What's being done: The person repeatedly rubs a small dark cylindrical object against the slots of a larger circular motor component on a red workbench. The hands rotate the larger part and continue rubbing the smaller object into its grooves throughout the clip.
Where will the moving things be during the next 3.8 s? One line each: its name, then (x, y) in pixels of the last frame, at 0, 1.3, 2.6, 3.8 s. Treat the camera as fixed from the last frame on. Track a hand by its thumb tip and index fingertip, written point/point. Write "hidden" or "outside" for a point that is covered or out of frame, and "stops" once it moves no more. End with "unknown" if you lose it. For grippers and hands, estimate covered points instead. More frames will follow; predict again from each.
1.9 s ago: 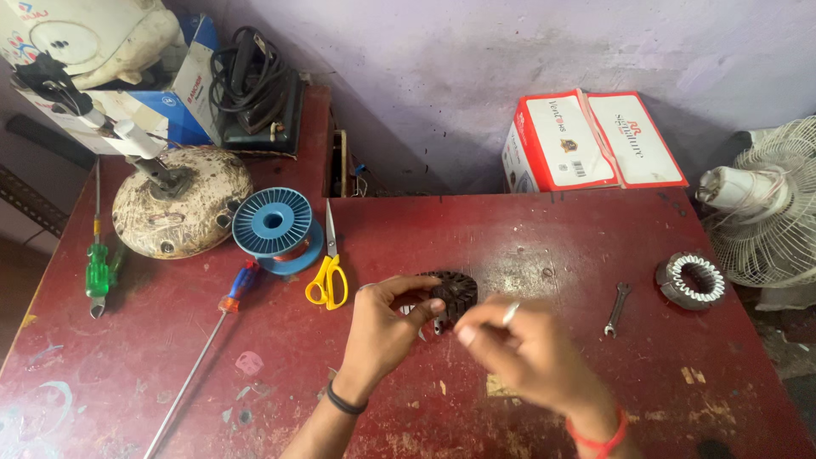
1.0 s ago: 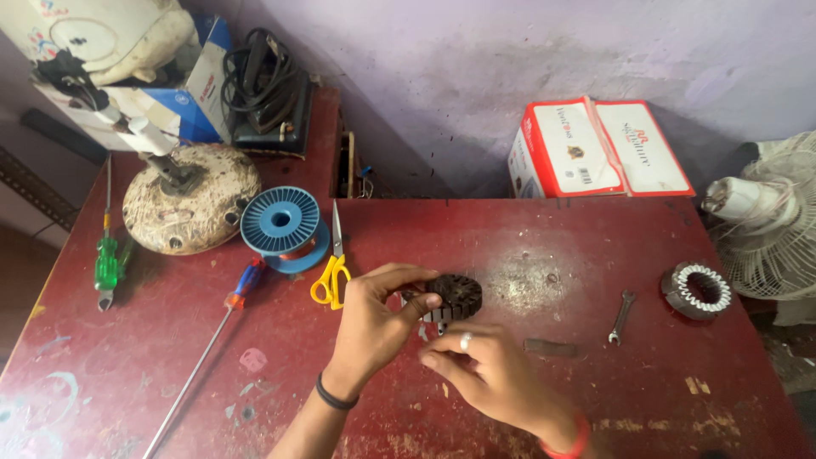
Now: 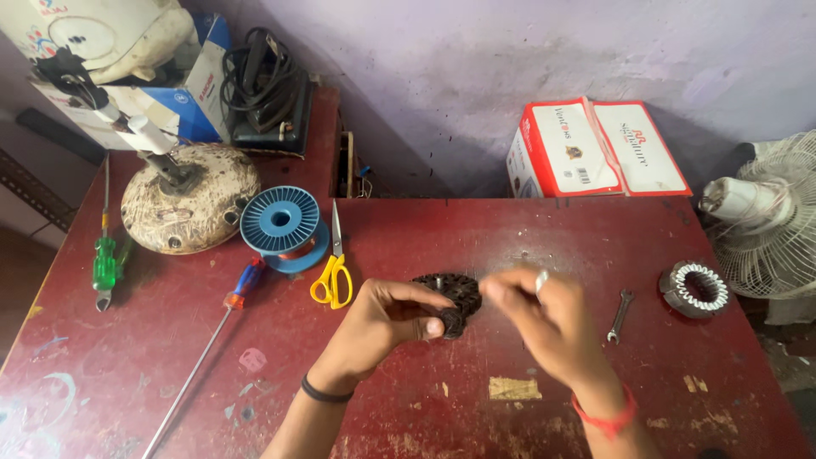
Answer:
small dark ball of wire: (450, 321) (430, 286) (444, 318) (448, 271)
left hand: (442, 326)/(449, 305) (434, 301)/(434, 276) (439, 330)/(445, 304) (440, 282)/(439, 256)
right hand: (483, 294)/(475, 296) (434, 341)/(442, 346) (479, 289)/(470, 292) (464, 306)/(465, 260)

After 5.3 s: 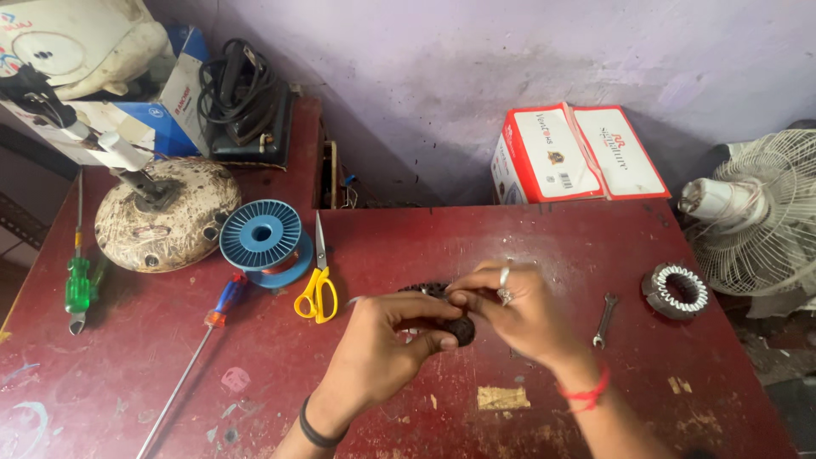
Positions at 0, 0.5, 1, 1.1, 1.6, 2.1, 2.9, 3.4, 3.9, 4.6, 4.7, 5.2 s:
small dark ball of wire: (459, 330) (443, 316) (451, 305) (451, 303) (460, 311) (453, 301) (448, 303) (428, 303) (433, 313) (422, 306) (432, 321) (416, 302)
left hand: (454, 343)/(458, 312) (439, 326)/(443, 300) (441, 325)/(453, 278) (442, 319)/(452, 287) (454, 331)/(456, 294) (449, 320)/(452, 288) (436, 316)/(443, 285) (432, 313)/(435, 285) (431, 328)/(437, 301) (418, 321)/(423, 294) (425, 332)/(431, 304) (411, 314)/(413, 291)
right hand: (458, 303)/(451, 298) (460, 317)/(461, 312) (465, 299)/(460, 297) (460, 302)/(454, 300) (464, 282)/(455, 280) (449, 312)/(452, 322) (439, 328)/(441, 341) (435, 350)/(432, 350) (449, 332)/(450, 328) (428, 319)/(432, 317) (443, 286)/(445, 289) (464, 350)/(469, 355)

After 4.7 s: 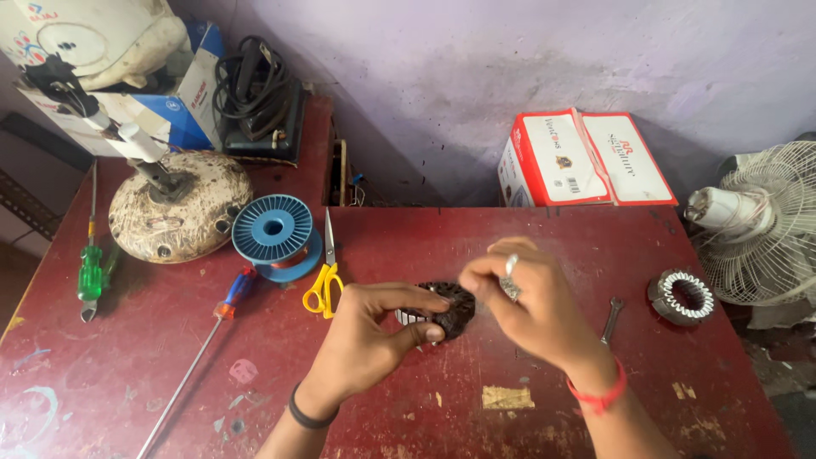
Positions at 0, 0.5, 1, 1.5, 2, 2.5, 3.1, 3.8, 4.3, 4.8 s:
small dark ball of wire: (446, 323) (429, 304) (429, 301) (427, 298) (359, 253) (397, 258) (451, 305) (467, 311) (447, 288) (466, 325)
left hand: (438, 333)/(446, 305) (424, 316)/(426, 293) (421, 313)/(423, 290) (418, 308)/(419, 288) (337, 262)/(348, 239) (388, 271)/(379, 240) (443, 315)/(446, 290) (452, 330)/(470, 285) (448, 303)/(442, 272) (460, 345)/(463, 313)
right hand: (459, 288)/(460, 291) (475, 354)/(479, 359) (444, 340)/(451, 344) (450, 323)/(456, 326) (448, 328)/(441, 336) (513, 345)/(513, 314) (479, 288)/(476, 286) (473, 292)/(462, 298) (455, 338)/(454, 334) (471, 302)/(467, 291)

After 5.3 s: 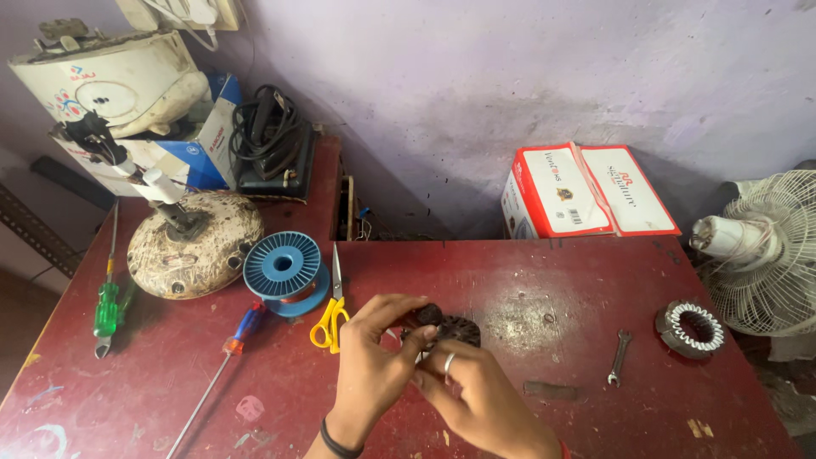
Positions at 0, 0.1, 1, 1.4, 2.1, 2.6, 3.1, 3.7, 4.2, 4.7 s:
small dark ball of wire: (428, 316) (424, 322) (408, 349) (394, 378) (436, 457) (440, 457) (420, 360) (384, 456) outside (352, 428)
left hand: (429, 333)/(423, 301) (426, 335)/(420, 305) (399, 354)/(410, 331) (387, 394)/(400, 364) outside/(456, 453) outside/(446, 449) (415, 377)/(425, 343) outside/(393, 453) outside (324, 437)/(364, 409)
right hand: (427, 378)/(424, 376) (431, 371)/(434, 371) (406, 367)/(409, 345) (414, 394)/(412, 387) (436, 406)/(431, 401) (455, 409)/(448, 418) (445, 371)/(430, 367) (441, 395)/(440, 388) (443, 391)/(436, 392) (422, 393)/(417, 399)

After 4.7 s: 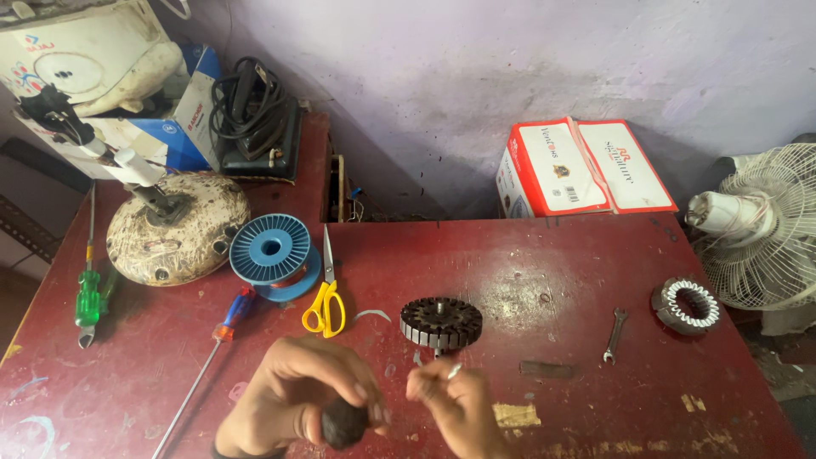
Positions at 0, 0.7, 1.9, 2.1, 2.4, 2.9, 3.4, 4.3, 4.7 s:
small dark ball of wire: (343, 422) (375, 390) (400, 310) (424, 307) (450, 308) (456, 339) (453, 325) (441, 317) (460, 341)
left hand: (314, 433)/(356, 401) (346, 399)/(389, 368) (394, 320)/(403, 292) (417, 320)/(420, 289) (446, 323)/(447, 293) (453, 352)/(465, 325) (448, 336)/(455, 310) (443, 331)/(446, 300) (450, 352)/(467, 309)
right hand: (417, 376)/(412, 381) (491, 345)/(473, 356) (451, 428)/(454, 431) (491, 406)/(494, 382) (467, 344)/(447, 330) (472, 333)/(472, 325) (466, 319)/(464, 325) (435, 364)/(435, 369) (464, 314)/(463, 312)

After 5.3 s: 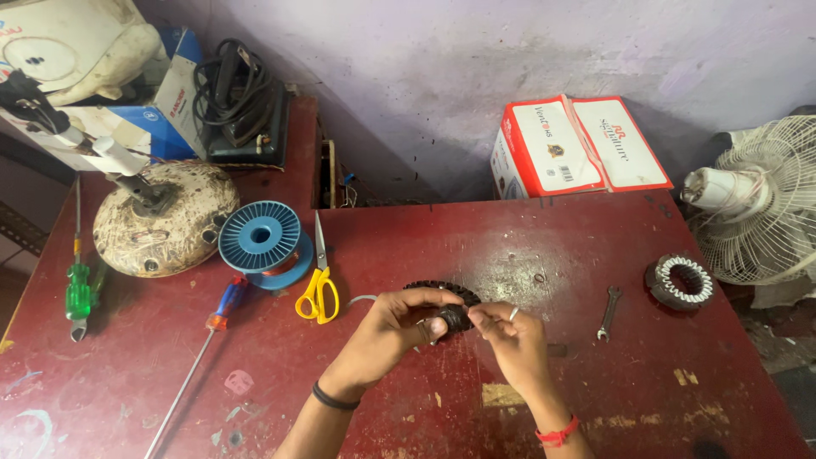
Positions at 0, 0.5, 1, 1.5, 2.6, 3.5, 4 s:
small dark ball of wire: (451, 317) (440, 301) (441, 402) (413, 345) (423, 306) (420, 315) (417, 306)
left hand: (448, 327)/(462, 303) (435, 316)/(444, 285) (433, 415)/(458, 392) (413, 355)/(421, 332) (420, 310)/(426, 294) (417, 325)/(422, 303) (422, 318)/(415, 291)
right hand: (474, 321)/(470, 317) (450, 327)/(441, 324) (462, 355)/(461, 349) (431, 353)/(434, 348) (465, 305)/(458, 306) (455, 389)/(458, 383) (425, 366)/(420, 360)

